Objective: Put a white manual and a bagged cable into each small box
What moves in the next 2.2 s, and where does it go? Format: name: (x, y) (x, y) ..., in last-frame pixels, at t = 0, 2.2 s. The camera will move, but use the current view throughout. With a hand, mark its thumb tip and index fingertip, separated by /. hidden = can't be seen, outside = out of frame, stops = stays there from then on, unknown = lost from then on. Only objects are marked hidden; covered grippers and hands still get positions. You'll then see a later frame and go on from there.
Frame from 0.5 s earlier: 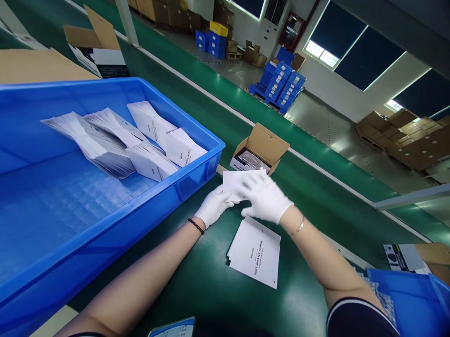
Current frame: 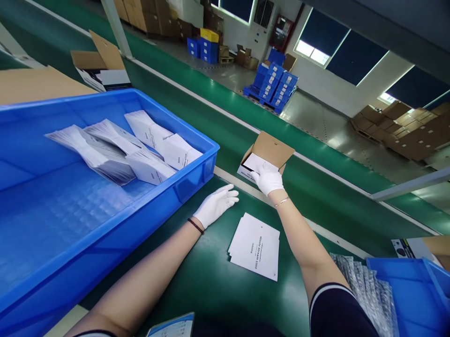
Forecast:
white paper manual: (257, 165) (317, 197)
white paper manual: (255, 246) (245, 198)
left hand: (229, 190)/(233, 185) (243, 200)/(244, 193)
right hand: (254, 171)/(258, 164) (315, 236)/(309, 228)

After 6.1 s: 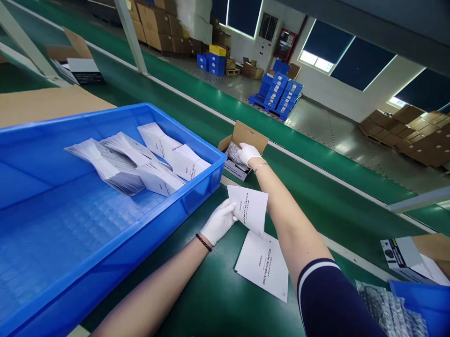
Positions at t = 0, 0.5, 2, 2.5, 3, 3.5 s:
white paper manual: (248, 208) (250, 194) (288, 185) stops
white paper manual: (264, 265) (264, 265) (263, 231) (251, 207) stops
cable in bubble bag: (236, 154) (247, 163) hidden hidden hidden hidden
cable in bubble bag: hidden hidden (388, 325) (384, 314) (378, 275) (326, 251)
left hand: (239, 203)/(240, 199) (237, 200)/(237, 192) (253, 227)/(261, 218) (255, 218)/(259, 201) (250, 216)/(253, 200) (250, 214)/(250, 200)
right hand: (237, 151)/(239, 146) (254, 158)/(248, 154) (270, 252)/(259, 240) (380, 313)/(398, 322) (378, 282)/(373, 277) (321, 244)/(310, 240)

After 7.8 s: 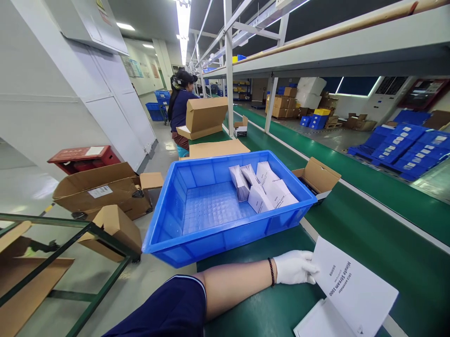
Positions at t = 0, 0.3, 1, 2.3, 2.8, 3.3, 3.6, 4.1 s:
white paper manual: (351, 286) (352, 286) (345, 285) (343, 271) (345, 264) (416, 282) (444, 303) (444, 303)
white paper manual: (321, 323) (321, 323) (321, 323) (321, 323) (321, 323) (321, 323) (321, 323) (362, 330)
cable in bubble bag: hidden hidden outside (350, 231) (370, 244) hidden hidden hidden
left hand: (322, 277)/(328, 265) (321, 275)/(328, 266) (324, 267)/(329, 263) (320, 258)/(329, 252) (321, 259)/(326, 252) (326, 265)/(332, 264) (323, 262)/(330, 263) (328, 271)/(334, 275)

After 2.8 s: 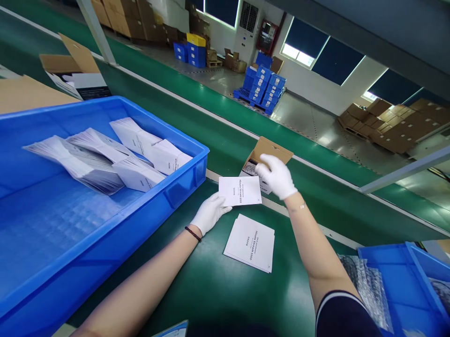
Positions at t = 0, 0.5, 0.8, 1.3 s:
white paper manual: (240, 191) (272, 177) (281, 180) (281, 180)
white paper manual: (250, 242) (250, 242) (250, 242) (256, 221)
left hand: (227, 197)/(229, 190) (230, 200)/(234, 195) (228, 199)/(233, 195) (232, 203)/(237, 202)
right hand: (254, 169)/(253, 161) (268, 182)/(268, 173) (258, 215)/(257, 204) (267, 234)/(259, 225)

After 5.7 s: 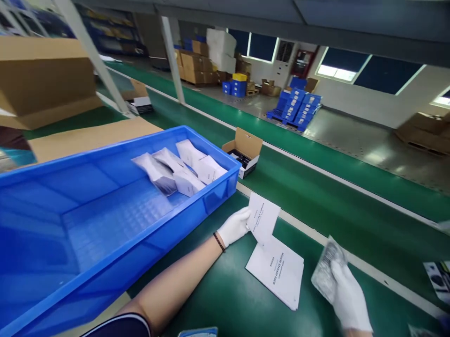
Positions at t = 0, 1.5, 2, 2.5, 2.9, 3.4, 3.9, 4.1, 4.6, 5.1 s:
white paper manual: (262, 218) (263, 202) (276, 173) (303, 194) stops
white paper manual: (276, 270) (276, 270) (276, 270) (276, 270) (279, 239) (263, 215) (263, 215) (264, 215) (264, 213) (267, 221)
cable in bubble bag: (328, 268) (262, 175) hidden hidden hidden hidden hidden hidden hidden hidden
cable in bubble bag: hidden hidden hidden outside outside outside (408, 304) (366, 274) (343, 264) (336, 262)
left hand: (253, 212)/(257, 207) (249, 204)/(250, 197) (243, 202)/(250, 198) (250, 205)/(255, 202) (263, 225)/(273, 228) (261, 221)/(263, 207) (262, 221)/(263, 207) (264, 221)/(263, 207) (261, 218)/(262, 209) (262, 223)/(262, 216)
right hand: (329, 255)/(323, 251) (264, 170)/(261, 167) (272, 185)/(272, 175) (270, 291)/(270, 260) (287, 258)/(278, 246) outside (415, 309)/(405, 303) (355, 274)/(354, 266) (335, 261)/(329, 253) (330, 259)/(325, 251)

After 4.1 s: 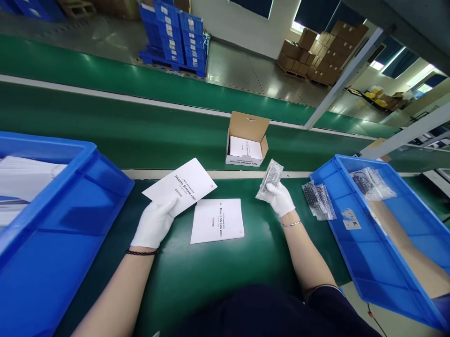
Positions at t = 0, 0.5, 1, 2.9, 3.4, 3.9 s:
white paper manual: (180, 187) (179, 183) (182, 191) (190, 191) (187, 191) (179, 192)
cable in bubble bag: (270, 181) (257, 184) (253, 186) hidden hidden (246, 182)
left hand: (180, 194)/(174, 180) (176, 193)/(176, 183) (177, 198)/(177, 190) (173, 202)/(178, 194) (173, 200)/(177, 194) (169, 197)/(175, 191)
right hand: (266, 185)/(267, 179) (254, 185)/(251, 182) (251, 186)/(249, 181) unknown

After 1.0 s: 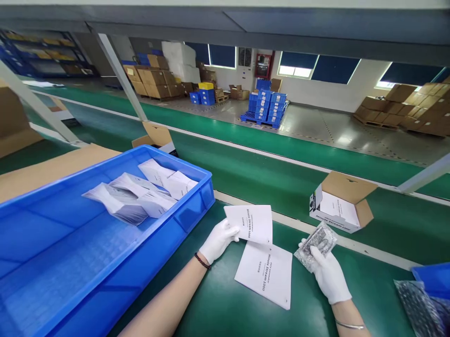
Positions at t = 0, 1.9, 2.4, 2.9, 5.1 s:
white paper manual: (249, 224) (254, 226) (252, 225) (247, 224) (237, 231)
cable in bubble bag: (316, 246) hidden hidden (307, 238) hidden
left hand: (242, 228)/(242, 220) (238, 230)/(241, 223) (238, 228)/(240, 223) (237, 225)/(241, 220) (232, 225)/(238, 219)

